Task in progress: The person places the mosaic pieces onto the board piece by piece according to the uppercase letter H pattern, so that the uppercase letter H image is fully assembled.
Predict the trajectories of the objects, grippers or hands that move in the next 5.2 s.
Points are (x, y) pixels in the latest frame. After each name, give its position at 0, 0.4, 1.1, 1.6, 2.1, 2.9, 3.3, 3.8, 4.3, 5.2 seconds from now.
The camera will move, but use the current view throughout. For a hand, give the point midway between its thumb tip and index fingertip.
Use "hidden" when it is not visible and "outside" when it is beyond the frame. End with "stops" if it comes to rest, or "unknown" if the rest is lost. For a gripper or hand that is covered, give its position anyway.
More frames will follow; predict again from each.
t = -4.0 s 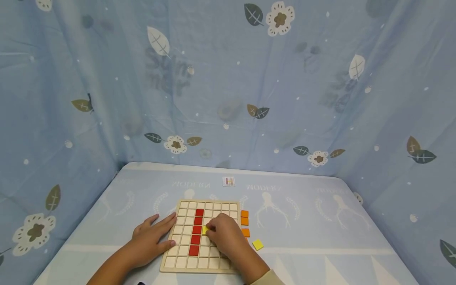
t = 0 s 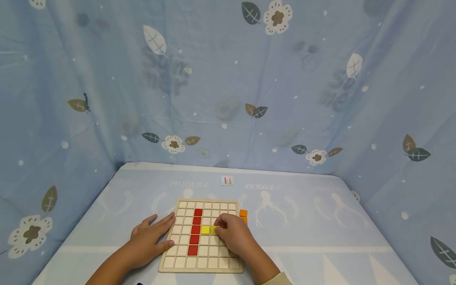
orange square tile: (243, 213) (243, 213) (243, 213) (243, 213) (243, 213) (244, 213) (244, 214) (227, 206) (224, 214) (223, 213)
right hand: (212, 230) (211, 232) (211, 233) (212, 233) (211, 230) (242, 213) (243, 213) (226, 205) (222, 210) (221, 213)

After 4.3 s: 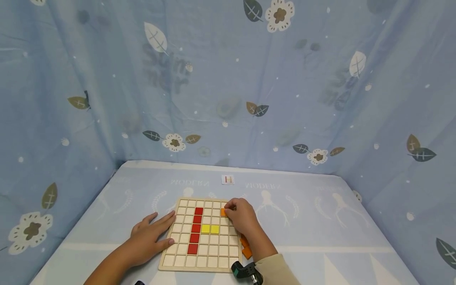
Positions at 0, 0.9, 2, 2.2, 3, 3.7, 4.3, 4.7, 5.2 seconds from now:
orange square tile: hidden hidden (244, 222) (244, 222) (244, 222) (228, 217) (224, 219) stops
right hand: (222, 209) (221, 212) (244, 220) (243, 222) (243, 224) (229, 217) (224, 218) stops

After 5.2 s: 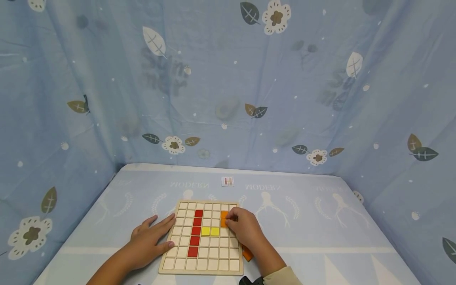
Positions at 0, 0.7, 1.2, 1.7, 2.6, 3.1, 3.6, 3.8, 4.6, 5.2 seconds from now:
orange square tile: hidden hidden hidden (245, 232) (247, 231) (247, 231) (229, 225) (225, 226) (224, 229) (224, 230)
right hand: (223, 222) (222, 224) (224, 218) (243, 229) (246, 234) (247, 231) (231, 225) (226, 226) (224, 229) (224, 230)

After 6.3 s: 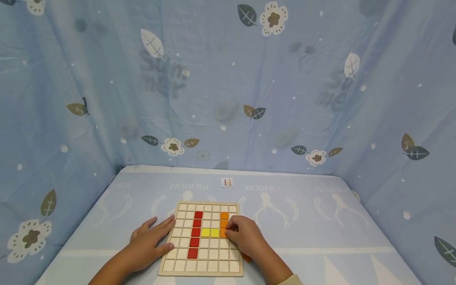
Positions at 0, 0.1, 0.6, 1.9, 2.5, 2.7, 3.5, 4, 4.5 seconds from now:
orange square tile: hidden hidden hidden (245, 244) (246, 244) (246, 244) (225, 238) (223, 241) (223, 243)
right hand: (222, 234) (222, 234) (222, 234) (243, 246) (242, 245) (244, 244) (225, 236) (222, 240) (222, 243)

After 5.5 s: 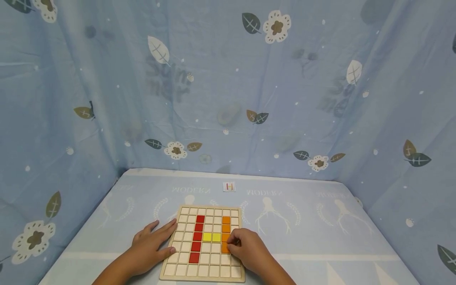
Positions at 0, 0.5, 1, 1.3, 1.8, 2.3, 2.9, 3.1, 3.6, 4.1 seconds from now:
orange square tile: (250, 262) (250, 262) (250, 262) (250, 261) (250, 262) (252, 261) (249, 247) (245, 244) (227, 249) (227, 251)
right hand: (224, 249) (224, 250) (233, 245) (247, 258) (249, 264) (253, 262) (249, 249) (244, 246) (227, 249) (225, 251)

